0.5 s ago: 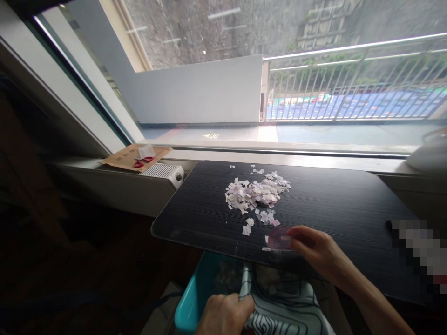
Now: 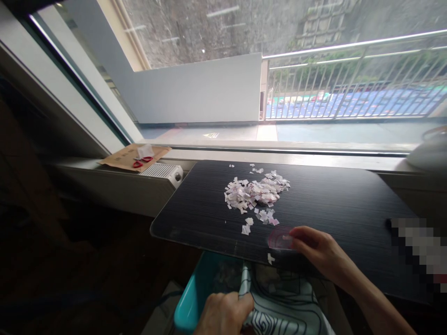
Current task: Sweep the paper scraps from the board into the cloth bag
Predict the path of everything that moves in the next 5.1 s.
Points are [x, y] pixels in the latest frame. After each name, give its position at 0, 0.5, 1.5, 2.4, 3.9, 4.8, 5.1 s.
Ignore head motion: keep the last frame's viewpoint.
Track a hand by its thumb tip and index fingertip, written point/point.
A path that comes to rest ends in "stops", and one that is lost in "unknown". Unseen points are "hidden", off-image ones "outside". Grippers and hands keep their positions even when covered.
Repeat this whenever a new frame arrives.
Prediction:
pink transparent protractor: [280, 240] [261, 224] [280, 233] [278, 242] [261, 223] [272, 238] [269, 228]
right hand: [293, 243]/[288, 241] [272, 228]/[267, 225] [289, 230]/[284, 228] [291, 242]/[286, 241] [272, 224]/[267, 222] [281, 236]/[277, 238] [279, 230]/[274, 228]

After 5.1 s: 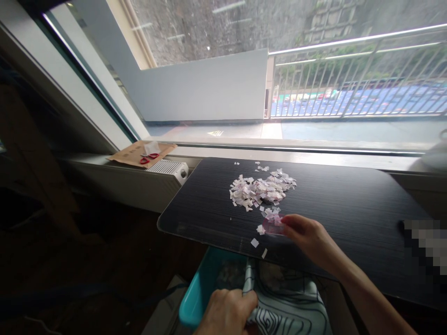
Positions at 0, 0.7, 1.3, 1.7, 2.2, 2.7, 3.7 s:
pink transparent protractor: [275, 226] [275, 231] [288, 238] [275, 243] [282, 239] [289, 237] [270, 250]
left hand: [247, 332]/[250, 323] [244, 332]/[250, 322] [246, 329]/[250, 322] [244, 328]/[249, 320] [244, 326]/[249, 321] [246, 329]/[251, 321] [241, 325]/[244, 323]
right hand: [285, 228]/[280, 227] [288, 230]/[283, 230] [298, 243]/[294, 244] [289, 244]/[284, 245] [294, 238]/[290, 237] [299, 239]/[295, 238] [283, 244]/[278, 247]

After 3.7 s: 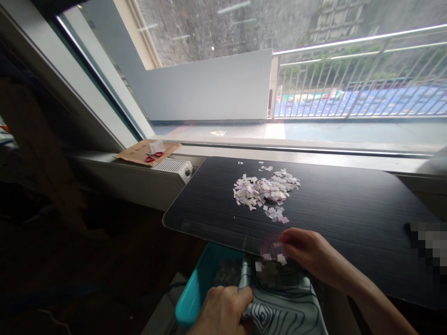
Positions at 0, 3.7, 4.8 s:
pink transparent protractor: [273, 248] [296, 227] [281, 250]
patterned cloth bag: [281, 298] [321, 300] [322, 304]
teal plastic bin: [209, 281] [241, 279] [244, 281]
left hand: [244, 321]/[247, 319] [294, 331]/[281, 318] [287, 328]/[283, 319]
right hand: [286, 243]/[282, 246] [308, 230]/[302, 228] [296, 252]/[290, 253]

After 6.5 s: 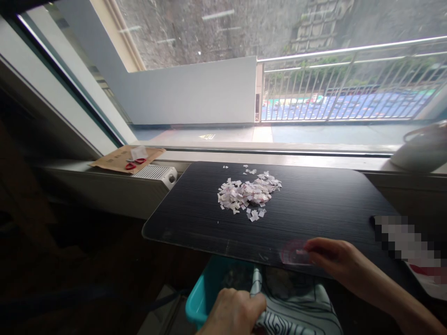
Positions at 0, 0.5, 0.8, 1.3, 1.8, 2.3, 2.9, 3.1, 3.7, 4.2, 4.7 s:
pink transparent protractor: [295, 253] [265, 212] [265, 221] [274, 224] [281, 237] [271, 232] [273, 229] [270, 233] [277, 239] [270, 239] [274, 237]
patterned cloth bag: [293, 303] [267, 295] [268, 293] [273, 294] [273, 296] [274, 296] [273, 297] [274, 297] stops
teal plastic bin: [218, 287] [194, 288] [196, 287] [200, 287] [201, 286] stops
left hand: [262, 334]/[258, 320] [238, 327]/[234, 316] [239, 323]/[236, 316] [243, 326]/[240, 315] [236, 325]/[240, 315] [238, 329]/[242, 318] [236, 327]/[241, 317] [235, 328]/[241, 317] [236, 328]/[241, 316] [237, 328]/[242, 315] [240, 329]/[243, 314]
right hand: [309, 258]/[304, 259] [274, 214]/[271, 213] [274, 221]/[270, 221] [285, 224]/[281, 224] [290, 233]/[286, 235] [280, 234]/[276, 236] [282, 230]/[278, 231] [283, 232]/[278, 233] [286, 239]/[281, 240] [285, 238]/[279, 241] [284, 239]/[279, 243]

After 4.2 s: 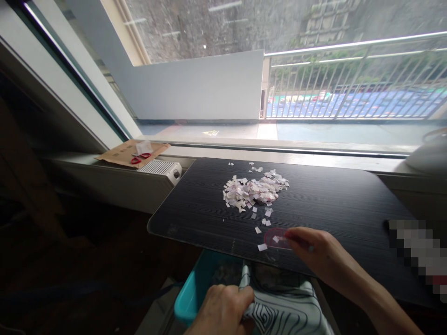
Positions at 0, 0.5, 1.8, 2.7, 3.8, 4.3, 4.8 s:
pink transparent protractor: [278, 239] [282, 238] [299, 263] [280, 259] [284, 223] [275, 220] [299, 257]
patterned cloth bag: [281, 300] [282, 300] [301, 311] [319, 314] [293, 303] [284, 300] [285, 303]
teal plastic bin: [207, 283] [208, 282] [222, 283] [241, 285] [216, 281] [209, 281] [210, 281]
left hand: [243, 327]/[248, 314] [246, 329]/[249, 313] outside/[266, 324] outside/[283, 325] outside/[256, 324] [245, 327]/[249, 320] [248, 328]/[252, 320]
right hand: [294, 239]/[288, 242] [294, 240]/[287, 244] [314, 263]/[308, 267] [296, 256]/[289, 260] [297, 228]/[292, 228] [288, 223]/[284, 225] [312, 255]/[312, 262]

